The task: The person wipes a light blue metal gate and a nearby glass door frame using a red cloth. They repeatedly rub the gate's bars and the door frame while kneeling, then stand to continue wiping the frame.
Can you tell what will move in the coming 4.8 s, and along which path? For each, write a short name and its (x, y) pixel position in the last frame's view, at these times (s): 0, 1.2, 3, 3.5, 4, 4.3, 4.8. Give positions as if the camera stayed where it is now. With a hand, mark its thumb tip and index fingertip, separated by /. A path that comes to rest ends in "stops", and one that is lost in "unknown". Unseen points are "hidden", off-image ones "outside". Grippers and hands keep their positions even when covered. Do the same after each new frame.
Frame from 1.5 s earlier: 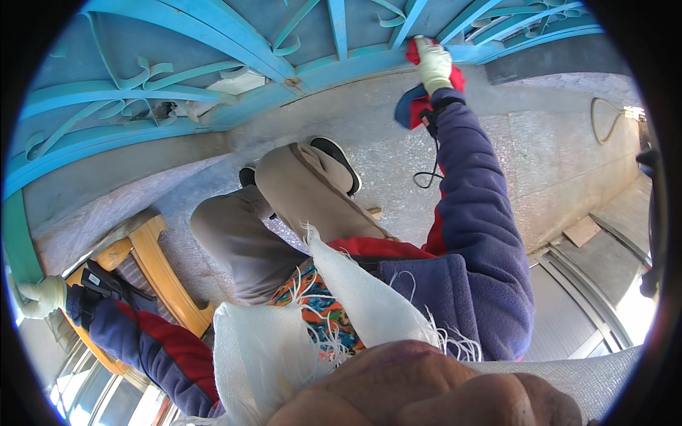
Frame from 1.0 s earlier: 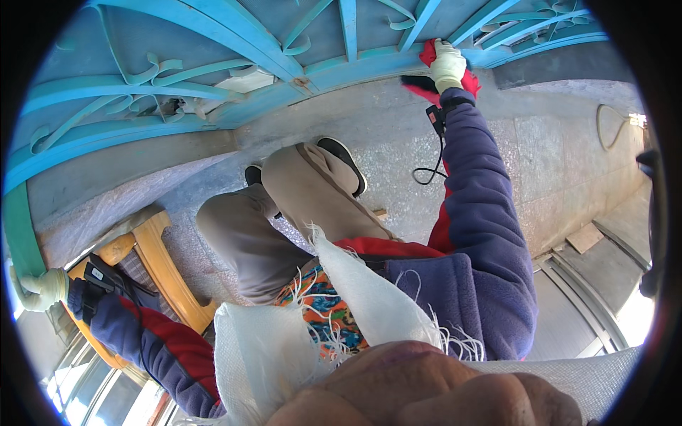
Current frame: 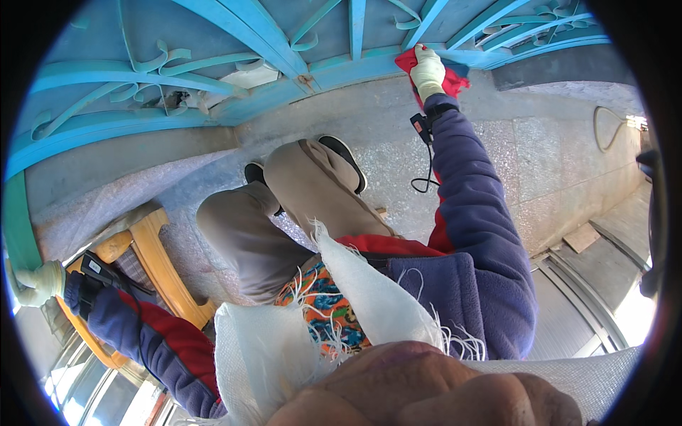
red cloth with dark blue trim: (437, 75) (395, 73) (338, 91) (360, 92) (421, 126) (435, 94) (428, 86)
right hand: (418, 60)/(417, 44) (374, 65)/(367, 47) (335, 73)/(326, 58) (348, 66)/(347, 57) (441, 106)/(444, 87) (452, 80)/(454, 60) (444, 70)/(443, 54)

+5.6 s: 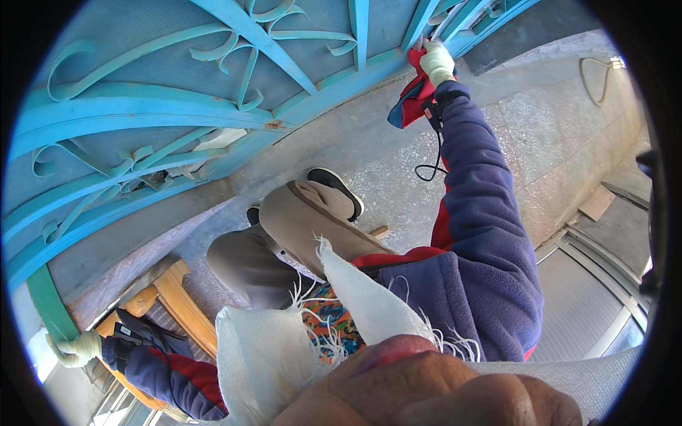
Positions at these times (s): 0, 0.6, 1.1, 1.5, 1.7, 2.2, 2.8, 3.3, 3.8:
red cloth with dark blue trim: (416, 87) (412, 164) (250, 42) (170, 99) (205, 104) (139, 133) (148, 102) (150, 121) (112, 210)
left hand: (56, 344)/(50, 336) (52, 323)/(46, 321) (59, 326)/(53, 333) (117, 308)/(112, 306) (124, 301)/(121, 295) (133, 285)/(129, 275) (136, 276)/(131, 265) (136, 274)/(132, 263) (137, 279)/(133, 270)
right hand: (422, 49)/(422, 43) (417, 139)/(410, 118) outside (168, 85)/(119, 97) (196, 96)/(156, 108) (122, 121)/(87, 140) (127, 113)/(92, 121) (140, 125)/(103, 138) (82, 198)/(59, 220)

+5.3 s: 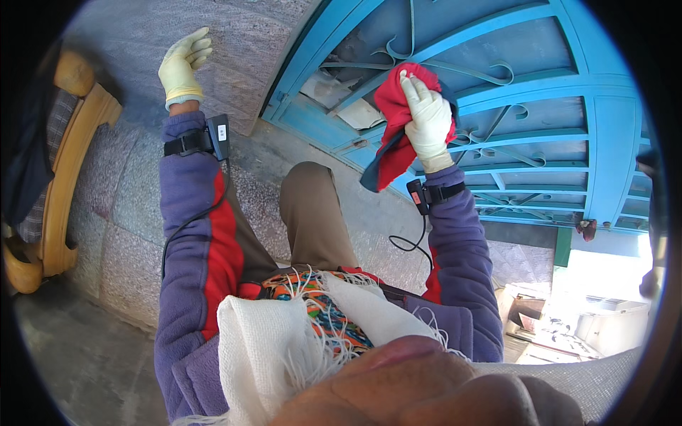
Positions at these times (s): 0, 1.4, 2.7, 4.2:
red cloth with dark blue trim: (403, 115) (332, 104) (369, 106) (401, 128)
left hand: (186, 39)/(200, 32) (194, 39)/(210, 33) (202, 39)/(218, 34) (210, 37)/(225, 35)
right hand: (414, 105)/(402, 74) (332, 79)/(326, 61) (375, 88)/(375, 57) (415, 122)/(411, 90)

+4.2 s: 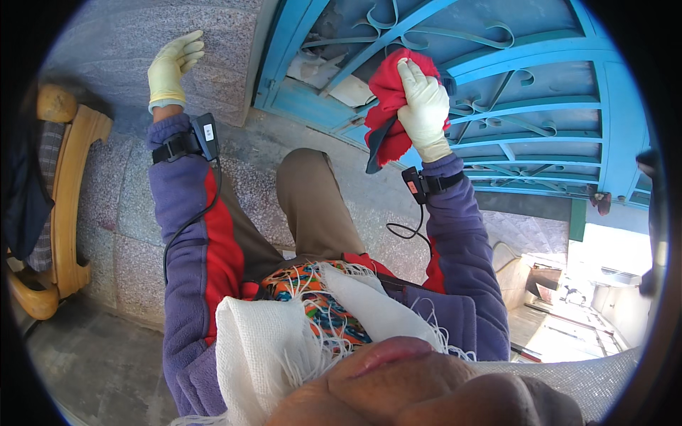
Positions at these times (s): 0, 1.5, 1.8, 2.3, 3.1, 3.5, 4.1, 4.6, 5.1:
red cloth with dark blue trim: (396, 102) (364, 95) (291, 91) (162, 52) outside (118, 33) (186, 0) (147, 68) (211, 60)
left hand: (179, 39)/(195, 34) (282, 82)/(303, 71) (291, 93)/(308, 54) (162, 45)/(159, 36) outside (113, 24)/(107, 28) outside/(176, 1) (154, 62)/(149, 68) (205, 42)/(204, 43)
right hand: (411, 94)/(402, 61) (400, 53)/(417, 22) (293, 44)/(306, 1) unknown

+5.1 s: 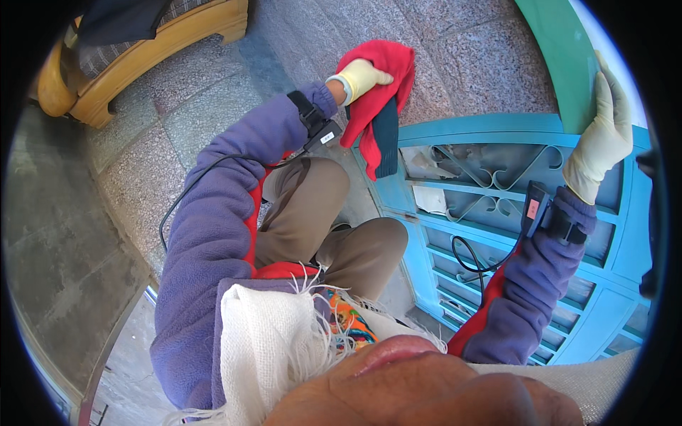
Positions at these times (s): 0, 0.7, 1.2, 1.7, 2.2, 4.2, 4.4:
red cloth with dark blue trim: (378, 91) (321, 65) (419, 51) (306, 35) (339, 101) (639, 155) (636, 154)
left hand: (390, 76)/(384, 73) (331, 75)/(326, 75) (419, 68)/(406, 52) (342, 10)/outside (343, 101)/(342, 94) (422, 136)/(436, 137) (420, 135)/(435, 136)
right hand: (602, 81)/(600, 64) (607, 93)/(605, 83) (604, 91)/(605, 84) unknown

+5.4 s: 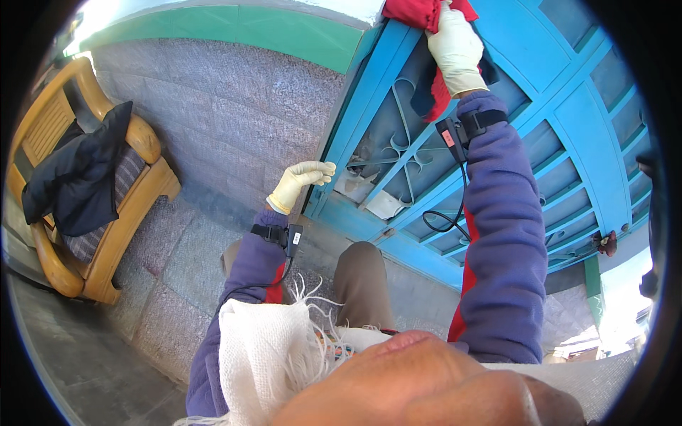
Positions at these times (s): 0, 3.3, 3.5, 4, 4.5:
red cloth with dark blue trim: (428, 21) (563, 100) (529, 113) (550, 126) (509, 143)
left hand: (319, 173)/(330, 167) (335, 182)/(343, 179) (336, 183)/(344, 180) (333, 182)/(341, 179) (329, 182)/(338, 180)
right hand: (438, 32)/(444, 7) (554, 102)/(569, 104) (529, 127)/(538, 125) (547, 115)/(559, 111) (514, 154)/(523, 146)

